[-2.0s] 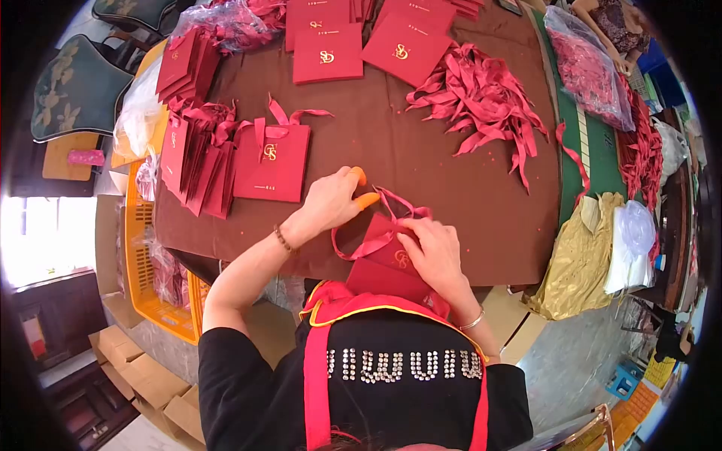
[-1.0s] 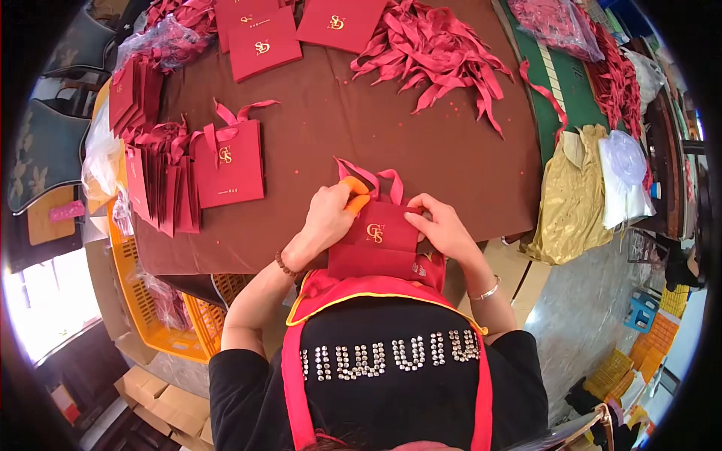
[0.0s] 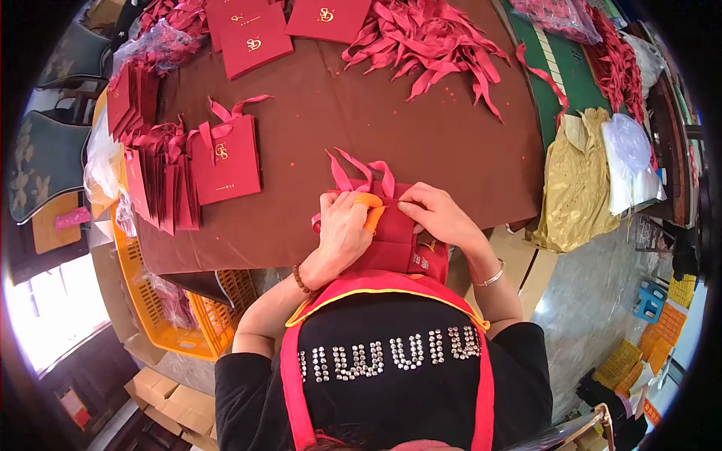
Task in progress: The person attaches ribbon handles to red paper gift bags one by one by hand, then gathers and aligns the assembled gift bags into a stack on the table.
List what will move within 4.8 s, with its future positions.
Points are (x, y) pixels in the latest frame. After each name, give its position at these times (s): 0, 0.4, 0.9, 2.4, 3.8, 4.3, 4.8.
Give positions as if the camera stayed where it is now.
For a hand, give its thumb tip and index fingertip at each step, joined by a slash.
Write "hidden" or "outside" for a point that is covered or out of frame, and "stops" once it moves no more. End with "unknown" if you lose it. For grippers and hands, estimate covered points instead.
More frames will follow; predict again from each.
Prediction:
red paper gift bag with gold logo: (380, 238) (382, 239) (384, 240) (374, 247) (364, 243) stops
red satin ribbon: (317, 222) (319, 224) (318, 224) hidden (354, 213) (361, 210) (358, 234)
left hand: (377, 212)/(376, 204) (378, 211)/(379, 205) (379, 213)/(379, 208) (387, 220)/(384, 200) (377, 201)/(372, 196) (376, 184)/(374, 183) (373, 183)/(374, 189)
right hand: (404, 203)/(404, 208) (403, 202)/(402, 210) (404, 203)/(403, 212) (399, 226)/(397, 211) (383, 220)/(385, 209) (382, 208)/(387, 197) (389, 214)/(388, 204)

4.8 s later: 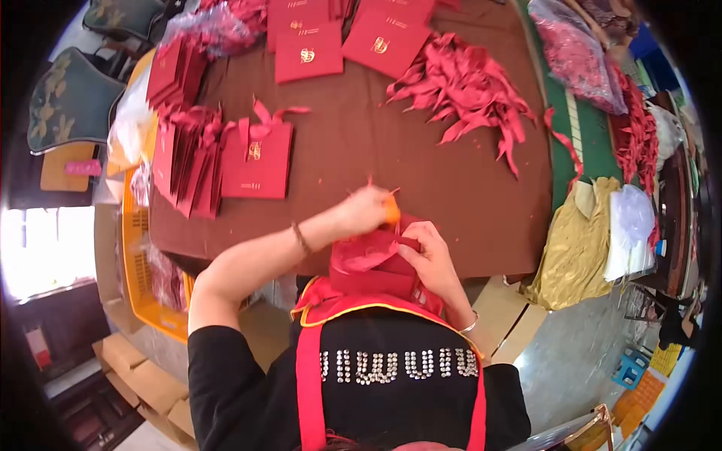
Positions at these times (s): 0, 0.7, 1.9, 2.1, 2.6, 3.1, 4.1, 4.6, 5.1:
red paper gift bag with gold logo: (371, 265) (365, 258) (361, 260) (366, 250) (371, 204) (247, 160) stops
red paper gift bag with gold logo: (424, 228) (424, 228) (424, 228) (424, 228) (424, 228) (424, 228) (345, 204) (344, 200) (365, 181)
red satin ribbon: (368, 259) (366, 263) (370, 231) (379, 219) (398, 166) (248, 130) stops
left hand: (392, 216)/(391, 221) (351, 198)/(348, 170) (412, 175)/(403, 176) (413, 135)/(410, 117) (331, 225)/(327, 191) (267, 200)/(263, 168) (325, 205)/(304, 172) (348, 245)/(351, 212) (360, 234)/(371, 204)
right hand: (401, 247)/(402, 238) (397, 248)/(400, 239) (387, 260)/(396, 228) (393, 246)/(406, 214) (423, 204)/(435, 181) (432, 215)/(432, 205) (637, 205)/(673, 215) (446, 140)/(500, 123) (518, 84)/(549, 75)

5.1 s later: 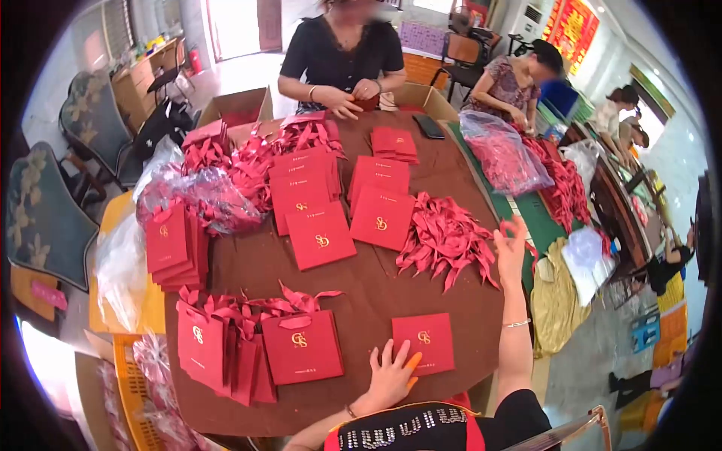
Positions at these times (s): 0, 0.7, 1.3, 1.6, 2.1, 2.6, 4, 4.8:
red paper gift bag with gold logo: (423, 344) (423, 344) (423, 344) (423, 344) (410, 346) (408, 354) (416, 367) (422, 369)
red satin ribbon: hidden (457, 258) (398, 331) (372, 316) (379, 360) (335, 378) (345, 385) (361, 392)
left hand: (415, 377)/(418, 354) (419, 339)/(405, 313) (381, 297)/(387, 285) (353, 291)/(364, 275) (365, 356)/(373, 348) (381, 353)/(379, 346) (395, 355)/(391, 352) (400, 361)/(397, 362)
right hand: (496, 235)/(511, 217) (456, 257)/(457, 252) (413, 351)/(404, 341) (432, 336)/(433, 330) (422, 324)/(421, 311) (401, 342)/(400, 328) (407, 344)/(399, 341) (413, 349)/(407, 344)

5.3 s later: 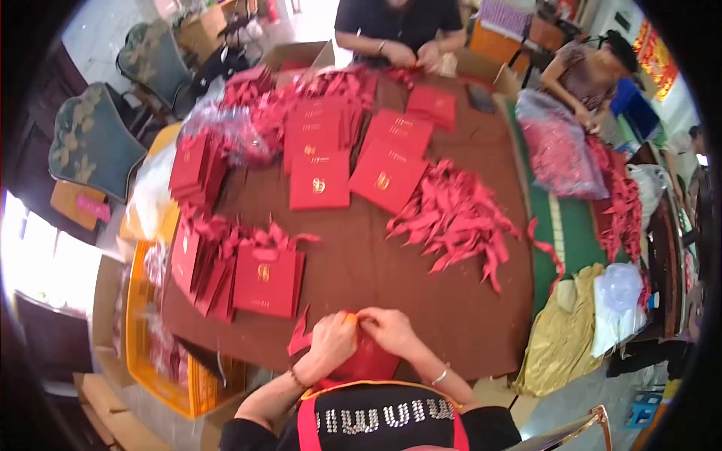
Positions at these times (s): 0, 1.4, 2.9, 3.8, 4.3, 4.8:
red satin ribbon: (299, 338) (298, 350) (367, 353) (358, 326) (358, 321) (365, 320)
left hand: (355, 329)/(353, 324) (344, 337)/(354, 338) (411, 333)/(410, 296) (349, 337)/(351, 334) (349, 340)/(350, 336) (351, 336)/(354, 328)
right hand: (362, 320)/(357, 315) (351, 346)/(349, 337) (372, 317)/(370, 311) (376, 339)/(377, 330) (392, 343)/(403, 333) (392, 340)/(395, 341)

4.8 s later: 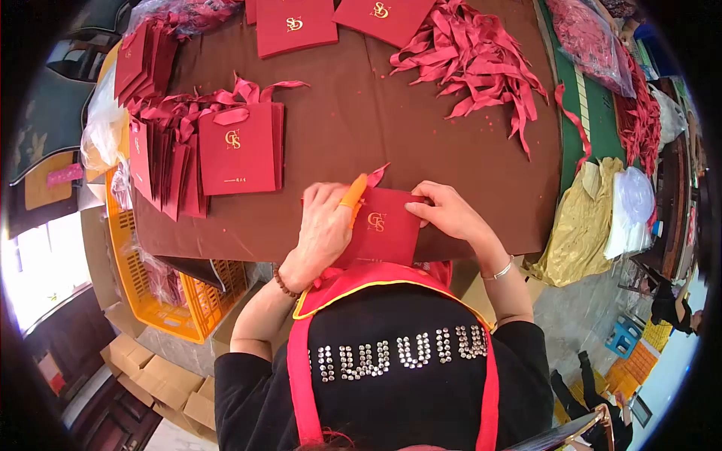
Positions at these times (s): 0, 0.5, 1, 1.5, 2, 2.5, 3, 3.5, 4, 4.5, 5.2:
red paper gift bag with gold logo: (377, 229) (385, 228) (390, 229) (392, 230) (394, 230) (390, 233) (384, 241) (375, 241) (385, 243) (385, 240) (375, 243)
red satin ribbon: (373, 179) (329, 214) (330, 213) (333, 217) (333, 219) (328, 220) (384, 223) (369, 252) (388, 241) (382, 237) (352, 241)
left hand: (356, 203)/(359, 192) (391, 211)/(394, 200) (385, 217)/(383, 213) (391, 213)/(390, 210) (392, 216)/(391, 215) (390, 214)/(389, 211) (377, 204)/(382, 196) (389, 200)/(392, 195) (396, 206)/(402, 190) (391, 202)/(405, 178) (387, 176)/(398, 177)
right hand: (409, 206)/(412, 206) (411, 205)/(411, 203) (413, 207)/(412, 205) (414, 211)/(412, 207) (415, 213)/(411, 210) (408, 215)/(410, 206) (406, 220)/(407, 210) (405, 225)/(409, 213) (395, 228)/(401, 211) (392, 227)/(395, 214) (384, 229)/(384, 214)

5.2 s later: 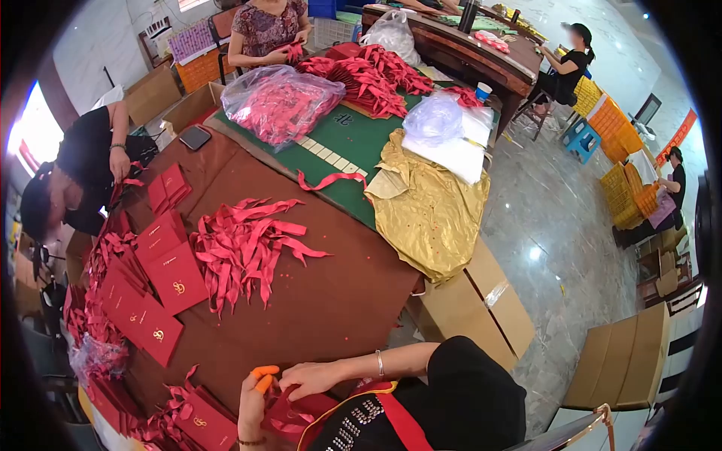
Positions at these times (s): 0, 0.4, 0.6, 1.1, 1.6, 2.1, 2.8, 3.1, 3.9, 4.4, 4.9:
red paper gift bag with gold logo: (299, 413) (298, 415) (299, 415) (293, 404) (266, 387) (312, 351) (271, 377) (271, 377) (289, 385) (297, 397) (300, 396)
red satin ribbon: (288, 423) (290, 425) (291, 424) (267, 390) (230, 350) (280, 313) (238, 341) (238, 341) (246, 342) (255, 355) (257, 355)
red satin ribbon: hidden hidden hidden hidden hidden (265, 278) (242, 329) (267, 418) (230, 412) (236, 416) (238, 415)
left hand: (267, 377)/(273, 371) (265, 380)/(268, 372) (265, 379)/(263, 369) (208, 361)/(194, 344) (257, 380)/(246, 360) (327, 385)/(307, 365) (268, 388)/(254, 370) (240, 399)/(232, 383) (221, 415)/(209, 402) (271, 402)/(265, 395) (274, 397)/(268, 392)
right hand: (293, 403)/(290, 394) (297, 399)/(281, 389) (308, 405)/(279, 392) (302, 392)/(270, 376) (272, 379)/(255, 343) (261, 273)/(255, 262) (259, 360)/(258, 357) (282, 425)/(274, 417) (268, 380)/(266, 367) (276, 378)/(274, 374) (278, 379)/(275, 377)

